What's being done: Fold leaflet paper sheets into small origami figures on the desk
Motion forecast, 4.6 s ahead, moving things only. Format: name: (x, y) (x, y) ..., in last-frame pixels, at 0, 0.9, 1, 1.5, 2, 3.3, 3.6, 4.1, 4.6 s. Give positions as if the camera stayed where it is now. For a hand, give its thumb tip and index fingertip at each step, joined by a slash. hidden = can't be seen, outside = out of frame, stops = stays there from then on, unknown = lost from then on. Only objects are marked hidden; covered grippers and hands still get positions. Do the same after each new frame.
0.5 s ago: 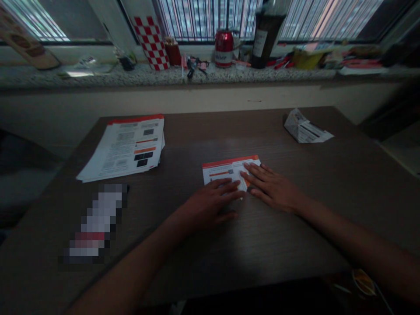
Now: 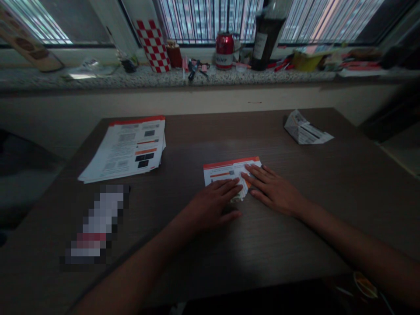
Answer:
left hand: (240, 215)/(243, 189) (240, 213)/(247, 194) (240, 212)/(247, 194) (235, 207)/(242, 185) (214, 176)/(210, 167) (227, 193)/(224, 179) (227, 188)/(221, 179) (230, 209)/(238, 192) (235, 213)/(239, 193)
right hand: (252, 194)/(241, 175) (256, 186)/(255, 163) (257, 186)/(255, 163) (255, 193)/(245, 178) (253, 199)/(242, 183) (250, 202)/(239, 186) (250, 202)/(239, 186) (249, 200)/(239, 182) (248, 201)/(239, 181)

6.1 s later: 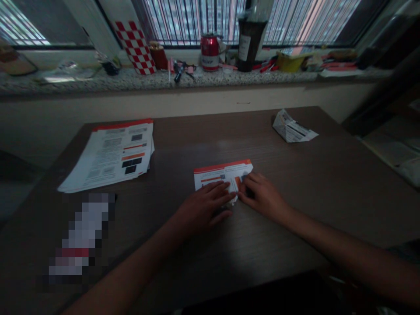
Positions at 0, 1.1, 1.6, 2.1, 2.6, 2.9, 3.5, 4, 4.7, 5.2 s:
right hand: (240, 193)/(244, 194) (244, 211)/(232, 188) (251, 196)/(245, 174) (251, 193)/(247, 171) (253, 188)/(251, 169) (252, 186)/(250, 165) (245, 205)/(232, 184) (244, 203)/(232, 183) (242, 192)/(232, 173) (242, 182)/(234, 164)

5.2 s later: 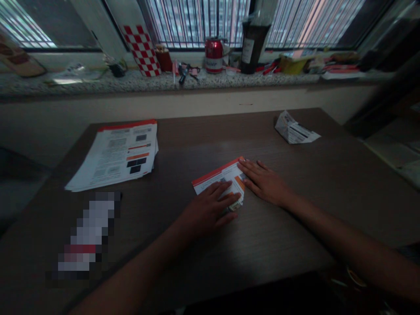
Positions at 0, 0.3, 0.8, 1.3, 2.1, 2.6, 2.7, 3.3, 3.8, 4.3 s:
left hand: (235, 215)/(240, 196) (236, 215)/(239, 196) (235, 219)/(243, 198) (229, 219)/(239, 200) (224, 214)/(238, 205) (223, 215)/(235, 200) (221, 214)/(233, 198) (215, 210)/(232, 198) (219, 196)/(220, 183) (218, 189)/(220, 174)
right hand: (244, 182)/(237, 164) (243, 181)/(239, 161) (242, 195)/(232, 175) (241, 194)/(230, 178) (242, 197)/(233, 190) (241, 202)/(234, 190) (240, 204)/(234, 190) (240, 202)/(234, 190) (243, 208)/(233, 200) (241, 212)/(231, 205)

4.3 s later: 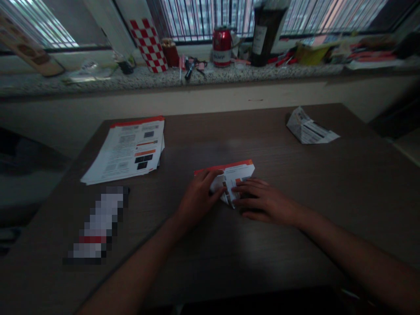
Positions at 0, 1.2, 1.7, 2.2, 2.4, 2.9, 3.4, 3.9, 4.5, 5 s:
left hand: (222, 188)/(224, 174) (227, 207)/(233, 191) (231, 206)/(234, 187) (233, 202)/(232, 182) (234, 202)/(232, 181) (234, 202)/(232, 181) (234, 202)/(232, 181) (233, 201)/(231, 181) (228, 224)/(235, 204) (229, 229)/(238, 209)
right hand: (245, 215)/(235, 206) (244, 199)/(233, 185) (241, 200)/(232, 182) stops

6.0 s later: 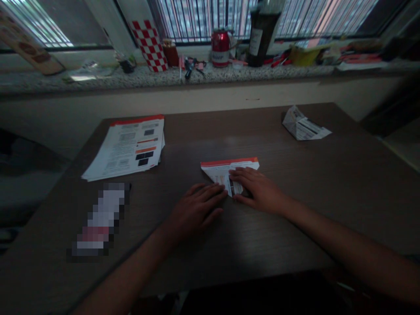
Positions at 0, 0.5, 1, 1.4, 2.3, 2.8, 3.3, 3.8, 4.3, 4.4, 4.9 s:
white folded leaflet with red-orange edge stripe: (230, 173) (231, 174) (231, 174) (231, 174) (231, 174) (231, 174) (227, 172) (228, 179) (227, 187) (228, 186) (232, 186)
left hand: (221, 211)/(229, 194) (217, 205)/(225, 190) (211, 196)/(217, 182) (211, 198)/(218, 182) (207, 196)/(212, 180) (218, 208)/(225, 189) (221, 208)/(227, 190) (214, 194)/(215, 179) (221, 189)/(225, 172) (223, 189)/(227, 172) (226, 207)/(230, 185)
right hand: (235, 198)/(228, 178) (235, 198)/(228, 178) (235, 199)/(228, 179) (235, 198)/(229, 178) (235, 198)/(228, 177) (235, 196)/(228, 176) (239, 192)/(231, 178) (239, 204)/(228, 190) (244, 193)/(233, 181) (244, 196)/(233, 184) (244, 202)/(235, 188)

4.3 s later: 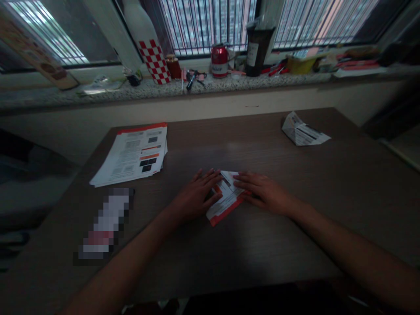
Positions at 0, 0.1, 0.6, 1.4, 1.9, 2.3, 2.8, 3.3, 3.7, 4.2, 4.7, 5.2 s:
white folded leaflet with red-orange edge stripe: (226, 192) (228, 192) (231, 192) (230, 191) (230, 193) (230, 192) (231, 191) (230, 190) (231, 190) (236, 193) stops
left hand: (221, 195)/(225, 178) (223, 195)/(226, 177) (225, 212)/(229, 191) (222, 205)/(228, 196) (216, 193)/(218, 191) (217, 192)/(220, 187) (217, 199)/(232, 191) (226, 205)/(231, 189) (227, 209)/(230, 191) (231, 220)/(234, 197) (232, 219)/(235, 197) (234, 214)/(237, 191)
right hand: (243, 198)/(232, 187) (244, 201)/(232, 189) (243, 208)/(234, 194) (242, 195)/(237, 191) (241, 190)/(239, 186) (240, 190)/(237, 188) (239, 192)/(237, 188) (239, 200)/(230, 189) (240, 200)/(230, 191) (241, 201)/(232, 192) (243, 198)/(232, 191) (245, 198)/(235, 192)

